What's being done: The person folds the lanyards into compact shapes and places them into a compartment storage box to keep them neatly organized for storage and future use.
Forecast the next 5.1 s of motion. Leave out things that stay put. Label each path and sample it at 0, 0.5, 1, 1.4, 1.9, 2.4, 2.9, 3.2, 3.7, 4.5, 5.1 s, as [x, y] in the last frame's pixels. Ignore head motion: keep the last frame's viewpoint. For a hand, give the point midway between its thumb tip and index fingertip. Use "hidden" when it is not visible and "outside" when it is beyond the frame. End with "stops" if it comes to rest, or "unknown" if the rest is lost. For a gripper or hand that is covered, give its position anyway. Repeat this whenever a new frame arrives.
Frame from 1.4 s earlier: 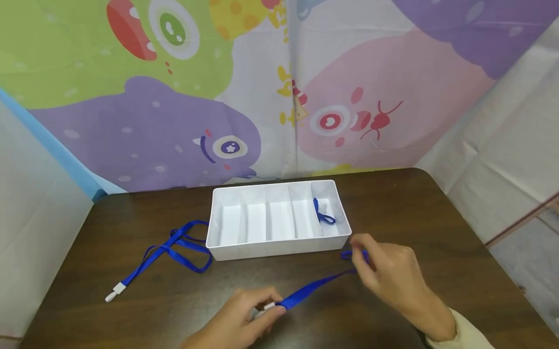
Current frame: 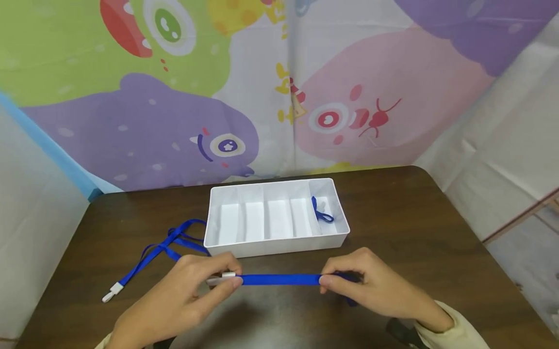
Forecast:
blue lanyard with white clip: [293, 280] [295, 285] [290, 280] [286, 276] [286, 270] [286, 268] [285, 268] [282, 268] [278, 281] stops
left hand: [240, 277] [217, 283] [193, 286] [175, 288] [163, 284] [158, 283] [157, 282] [157, 280] [134, 311] [139, 293] [148, 284]
right hand: [319, 281] [334, 284] [356, 273] [377, 263] [399, 254] [409, 249] [409, 251] [404, 247] [401, 246] [397, 252] [388, 250]

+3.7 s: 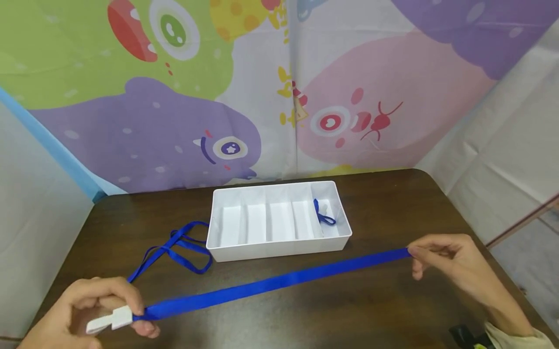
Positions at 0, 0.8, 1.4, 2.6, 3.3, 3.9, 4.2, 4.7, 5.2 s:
blue lanyard with white clip: [279, 282] [276, 284] [276, 283] [275, 258] [284, 257] [275, 259] [271, 255] stops
left hand: [137, 310] [142, 292] [151, 284] [233, 241] [205, 227] [188, 226] [182, 226] [172, 230] [164, 237]
right hand: [403, 249] [399, 254] [390, 253] [273, 263] [296, 253] [306, 272] [313, 269] [325, 267] [331, 267]

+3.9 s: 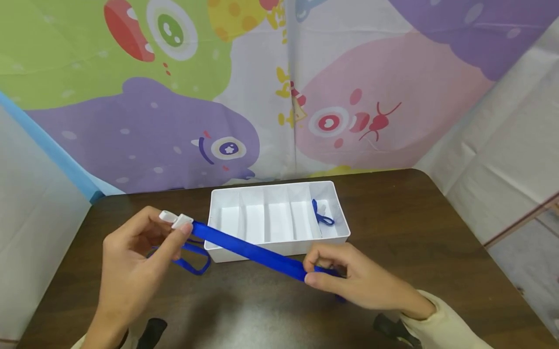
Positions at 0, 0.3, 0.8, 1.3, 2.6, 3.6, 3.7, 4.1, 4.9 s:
left hand: [185, 227] [180, 227] [169, 231] [161, 238] [137, 244] [139, 247] [138, 247] [137, 247] [127, 249]
right hand: [304, 273] [311, 270] [323, 268] [329, 268] [368, 264] [387, 260] [388, 261] [395, 265] [389, 256]

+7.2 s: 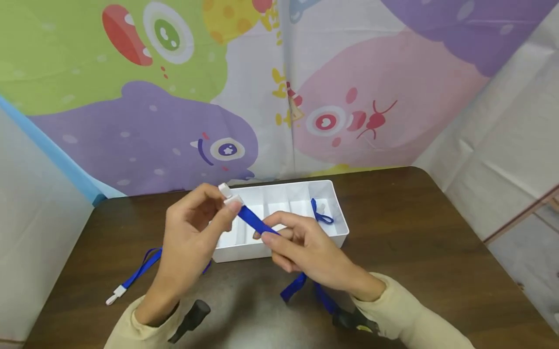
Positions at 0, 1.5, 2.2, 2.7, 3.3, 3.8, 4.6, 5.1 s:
blue lanyard with white clip: [265, 230] [253, 231] [243, 244] [235, 249] [231, 246] [231, 244] [229, 253] [230, 268]
left hand: [234, 204] [207, 174] [170, 178] [153, 180] [148, 187] [145, 190] [138, 195] [160, 209]
right hand: [259, 236] [259, 254] [276, 278] [293, 299] [314, 302] [320, 297] [318, 296] [315, 296]

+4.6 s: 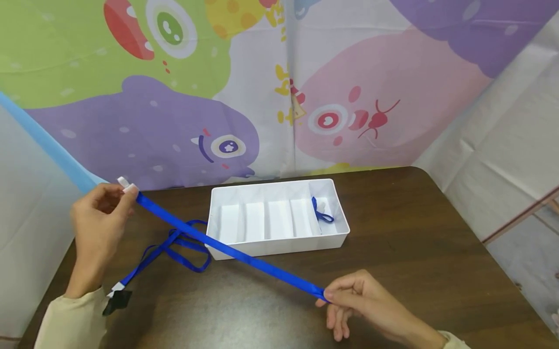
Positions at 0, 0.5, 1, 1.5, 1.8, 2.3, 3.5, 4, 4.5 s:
blue lanyard with white clip: [230, 251] [231, 266] [248, 289] [267, 305] [277, 295] [283, 294] [284, 302] stops
left hand: [138, 191] [161, 205] [201, 240] [250, 264] [261, 270] [269, 275] [292, 298] [294, 291] [287, 294]
right hand: [319, 295] [316, 295] [313, 297] [301, 293] [291, 286] [282, 278] [306, 303] [306, 299] [318, 285]

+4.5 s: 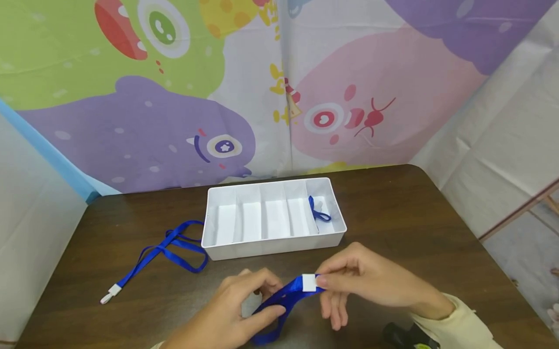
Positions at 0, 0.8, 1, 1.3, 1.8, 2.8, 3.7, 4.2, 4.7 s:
blue lanyard with white clip: [281, 301] [280, 297] [281, 294] [290, 289] [297, 277] [288, 262] [272, 258] [268, 278] [267, 266]
left hand: [283, 294] [278, 293] [273, 291] [270, 295] [260, 297] [236, 266] [216, 247] [218, 248] [219, 240]
right hand: [314, 285] [311, 268] [314, 262] [322, 256] [345, 242] [354, 240] [339, 253] [330, 269] [336, 270]

